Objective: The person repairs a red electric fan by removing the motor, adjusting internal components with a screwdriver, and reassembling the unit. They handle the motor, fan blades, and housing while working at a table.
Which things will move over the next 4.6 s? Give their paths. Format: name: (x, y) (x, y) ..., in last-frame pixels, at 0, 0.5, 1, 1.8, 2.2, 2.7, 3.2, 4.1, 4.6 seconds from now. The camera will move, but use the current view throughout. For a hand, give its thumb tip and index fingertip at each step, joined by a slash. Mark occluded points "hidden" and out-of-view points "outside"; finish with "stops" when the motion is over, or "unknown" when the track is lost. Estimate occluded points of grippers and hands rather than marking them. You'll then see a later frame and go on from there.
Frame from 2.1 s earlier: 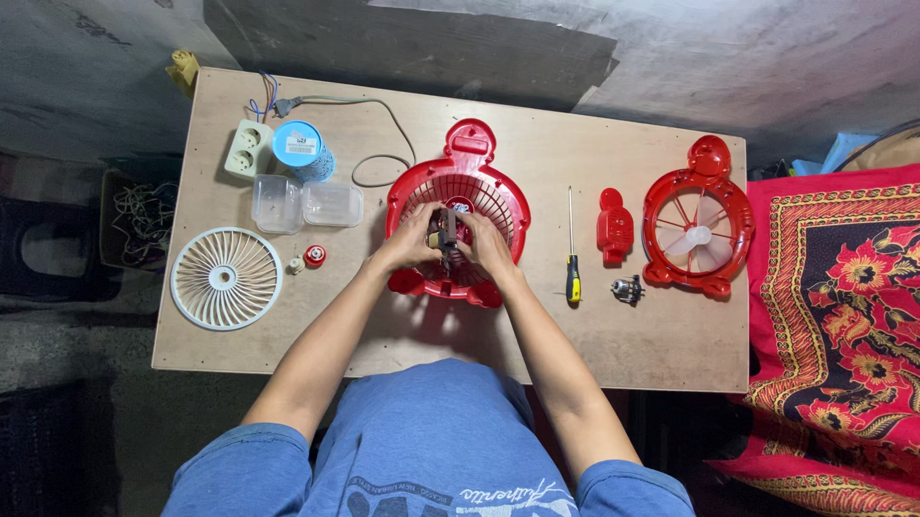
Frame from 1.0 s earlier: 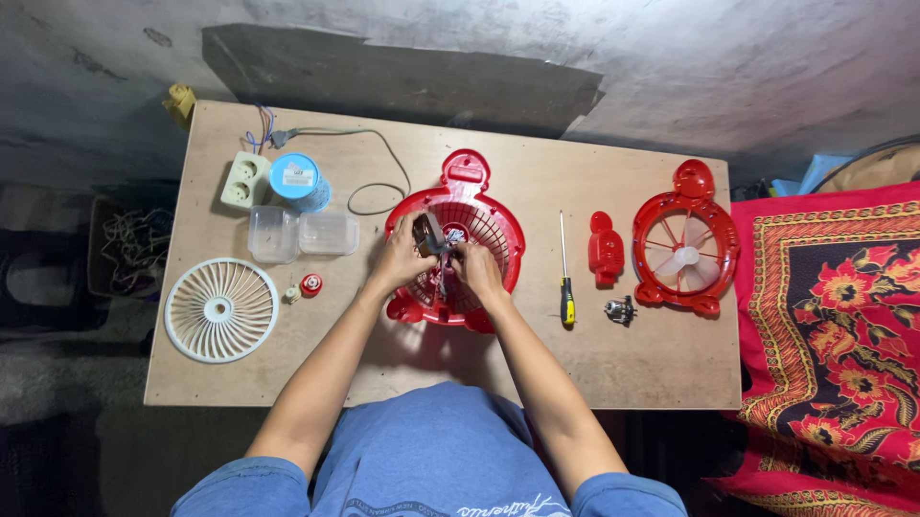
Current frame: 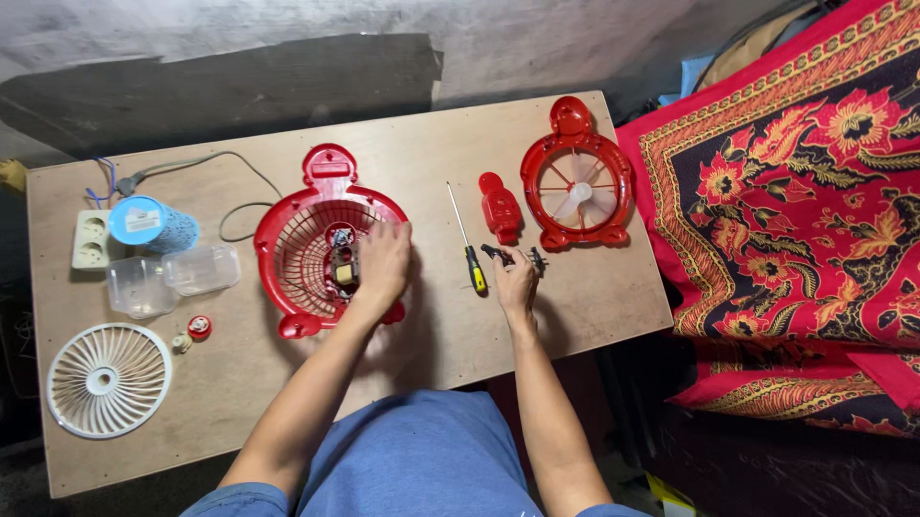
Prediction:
red fan housing with rear grille: (331, 251) (331, 251) (331, 251) (337, 259) (323, 254) (286, 221) (293, 218) (309, 221) (309, 221)
left hand: (399, 257)/(404, 228) (492, 259)/(493, 251) (490, 257)/(489, 239) (297, 235)/(253, 214) (260, 251)/(233, 235) (219, 219)/(190, 198) (227, 217)/(193, 196) (250, 237)/(223, 211) (368, 320)/(366, 305)
right hand: (497, 257)/(502, 247) (510, 263)/(512, 253) (507, 267)/(504, 248) (396, 248)/(405, 226) (389, 245)/(389, 234) (354, 210)/(354, 200) (374, 212)/(370, 206) (386, 256)/(389, 255) (407, 290)/(407, 282)

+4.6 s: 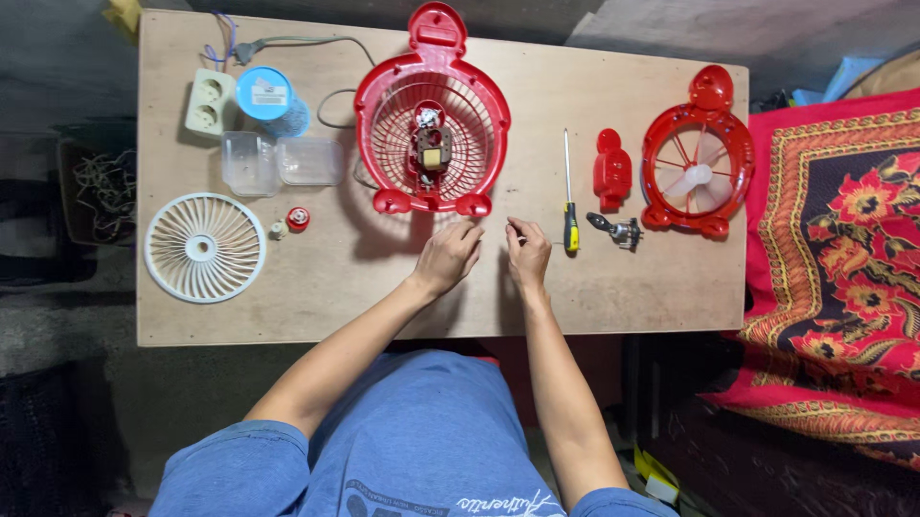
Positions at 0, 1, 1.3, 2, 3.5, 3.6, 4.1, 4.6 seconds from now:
red fan housing with rear grille: (431, 129) (431, 129) (431, 129) (431, 129) (450, 129) (462, 125) (505, 140) (502, 142)
left hand: (476, 248)/(478, 232) (483, 253)/(485, 249) (451, 229)/(449, 216) (257, 114)/(254, 108) (395, 130)/(384, 120) (403, 129)/(397, 117) (445, 144)/(438, 135) (452, 145)/(435, 135)
right hand: (510, 226)/(510, 218) (519, 246)/(517, 238) (480, 226)/(479, 215) (290, 120)/(289, 109) (501, 152)/(523, 115) (517, 151)/(539, 112) (551, 168)/(581, 139) (546, 143)/(582, 117)

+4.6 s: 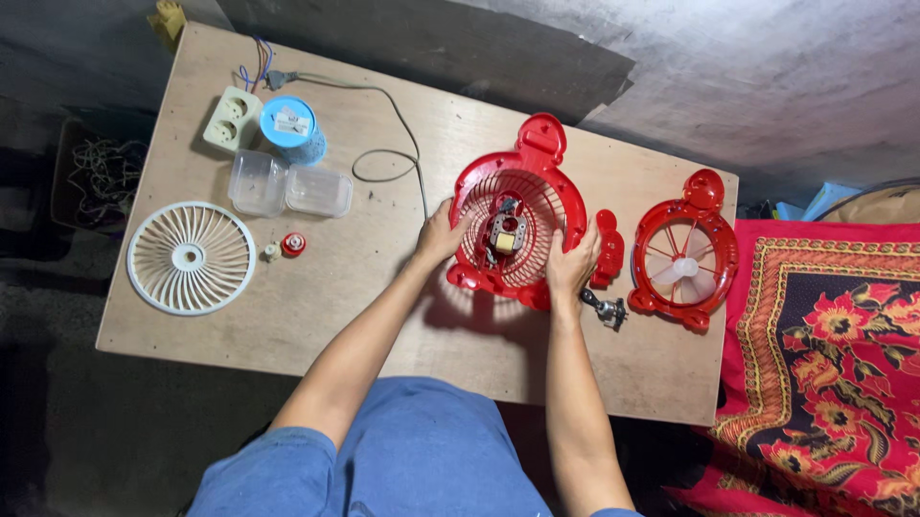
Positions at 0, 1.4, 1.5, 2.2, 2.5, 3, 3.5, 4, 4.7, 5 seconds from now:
black motor bracket: (589, 297) (589, 297) (589, 297) (589, 297) (589, 297) (589, 297) (595, 294) (609, 283) (559, 225) (517, 206)
left hand: (469, 212)/(454, 198) (402, 195)/(391, 170) (385, 186)/(372, 159) (319, 192)/(303, 161) (334, 206)/(325, 173) (468, 244)/(471, 210) (580, 276)/(589, 247) (604, 271)/(602, 250) (547, 224)/(548, 218) (506, 206)/(508, 198)
right hand: (559, 230)/(596, 215) (444, 114)/(442, 109) (421, 117)/(421, 113) (346, 163)/(349, 147) (381, 192)/(390, 180) (527, 252)/(535, 241) (595, 299)/(604, 286) (607, 288)/(617, 277) (583, 236)/(581, 222) (539, 211)/(533, 198)

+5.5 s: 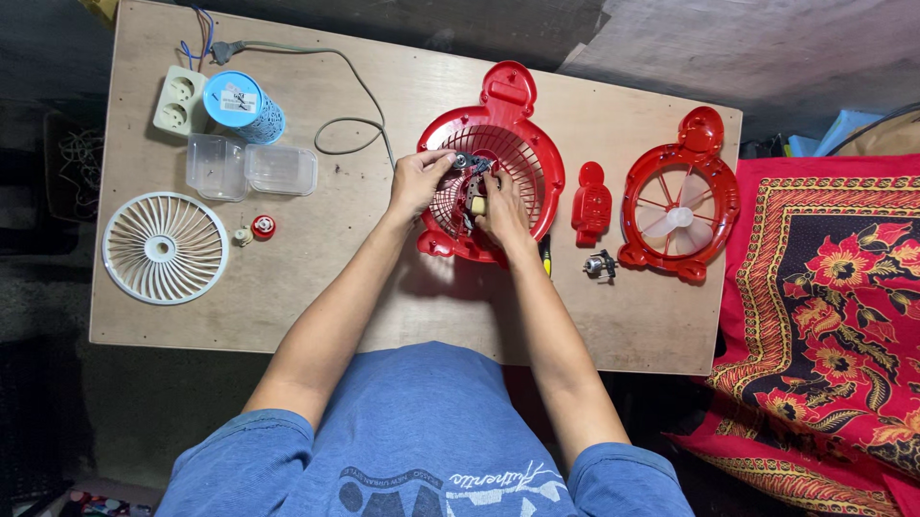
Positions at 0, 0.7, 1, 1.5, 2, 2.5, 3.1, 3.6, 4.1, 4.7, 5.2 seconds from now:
black motor bracket: (463, 162) (467, 162) (479, 175) (482, 178) (479, 185) (487, 179) (490, 175) (488, 179) (476, 183) (474, 189) (477, 190)
left hand: (451, 157)/(456, 153) (456, 156)/(462, 149) (467, 168)/(478, 164) (476, 182)/(481, 169) (467, 185)/(476, 173) (468, 172)/(478, 170) (462, 166)/(476, 162) (480, 173)/(473, 155) (454, 158)/(478, 165) (463, 158)/(481, 165) (462, 160)/(477, 169)
right hand: (480, 224)/(488, 171) (487, 221)/(499, 169) (481, 220)/(490, 167) (481, 220)/(491, 165) (500, 193)/(498, 176) (505, 187)/(503, 169) (507, 184)/(504, 167) (494, 186)/(502, 167) (481, 189)/(480, 174) stops

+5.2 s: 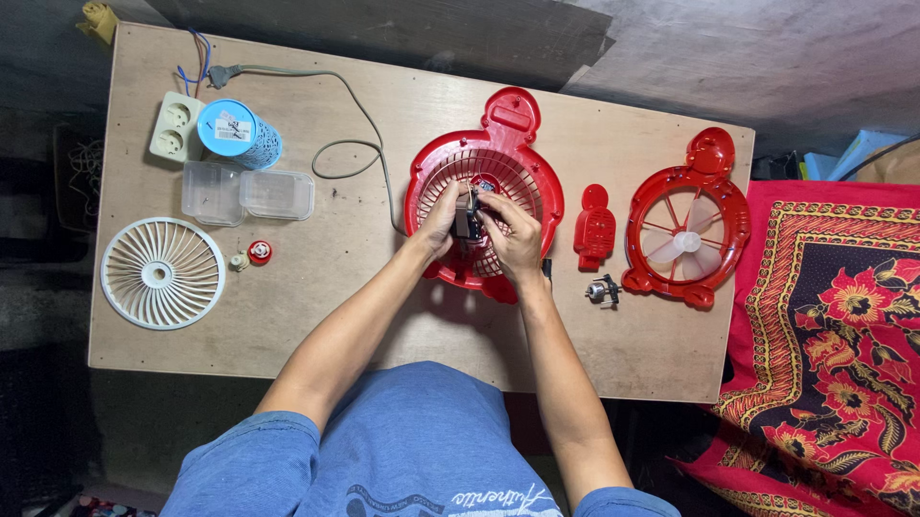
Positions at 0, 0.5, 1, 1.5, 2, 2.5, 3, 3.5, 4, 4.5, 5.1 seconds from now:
motor stator with yellow coil: (466, 220) (481, 203) (490, 208) (495, 218) (513, 225) (535, 231) (535, 233) (524, 223) (512, 220) (509, 232) (511, 228)
black motor bracket: (474, 215) (478, 210) (495, 194) (499, 202) (520, 209) (539, 215) (540, 216) (528, 207) hidden hidden hidden
metal rotor with shaft and bracket: (602, 290) (602, 290) (602, 290) (602, 290) (602, 290) (606, 292) (609, 298) (614, 265) (529, 218) (516, 225) (524, 222)
left hand: (461, 182)/(475, 190) (468, 184)/(478, 179) (476, 186)/(486, 177) (478, 195)/(493, 192) (507, 201)/(511, 199) (525, 208)/(527, 199) (525, 208)/(531, 202) (509, 196)/(522, 200) (503, 188)/(513, 191) (502, 188)/(509, 194) (503, 187)/(509, 198)
right hand: (482, 215)/(478, 198) (478, 222)/(494, 191) (511, 207)/(513, 188) (516, 215)/(513, 203) (562, 238)/(573, 224) (596, 304)/(611, 286) (601, 304)/(613, 289) (612, 276)/(621, 255) (539, 232)/(535, 217) (527, 235)/(523, 219) (529, 233)/(541, 208)

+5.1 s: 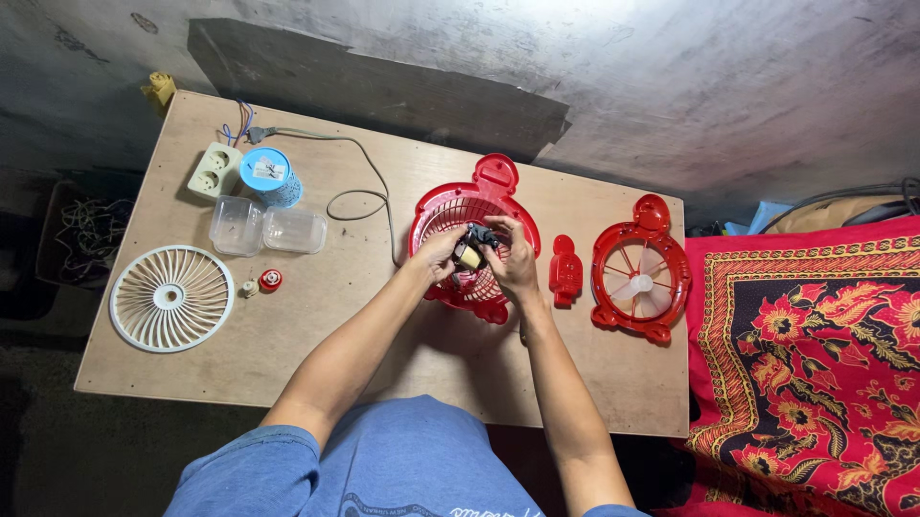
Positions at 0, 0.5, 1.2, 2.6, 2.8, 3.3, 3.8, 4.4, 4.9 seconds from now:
metal rotor with shaft and bracket: (480, 237) (477, 240) (475, 238) (476, 239) (471, 240) (454, 244) (460, 246) (468, 248) (475, 251)
yellow and black screwdriver: (522, 317) (522, 317) (522, 317) (522, 317) (522, 317) (522, 317) (522, 317) (522, 317) (534, 300)
left hand: (463, 226)/(469, 235) (458, 225)/(464, 237) (462, 219)/(471, 228) (466, 232)/(471, 228) (466, 236)/(469, 231) (444, 238)/(442, 240) (450, 243)/(447, 240) (490, 239)/(481, 213) (533, 264)/(533, 233)
right hand: (484, 245)/(493, 221) (483, 252)/(480, 229) (499, 237)/(496, 226) (492, 242)/(485, 236) (484, 242)/(479, 235) (463, 238)/(459, 234) (472, 239)/(471, 237) (523, 240)/(524, 229) (528, 298)/(534, 287)

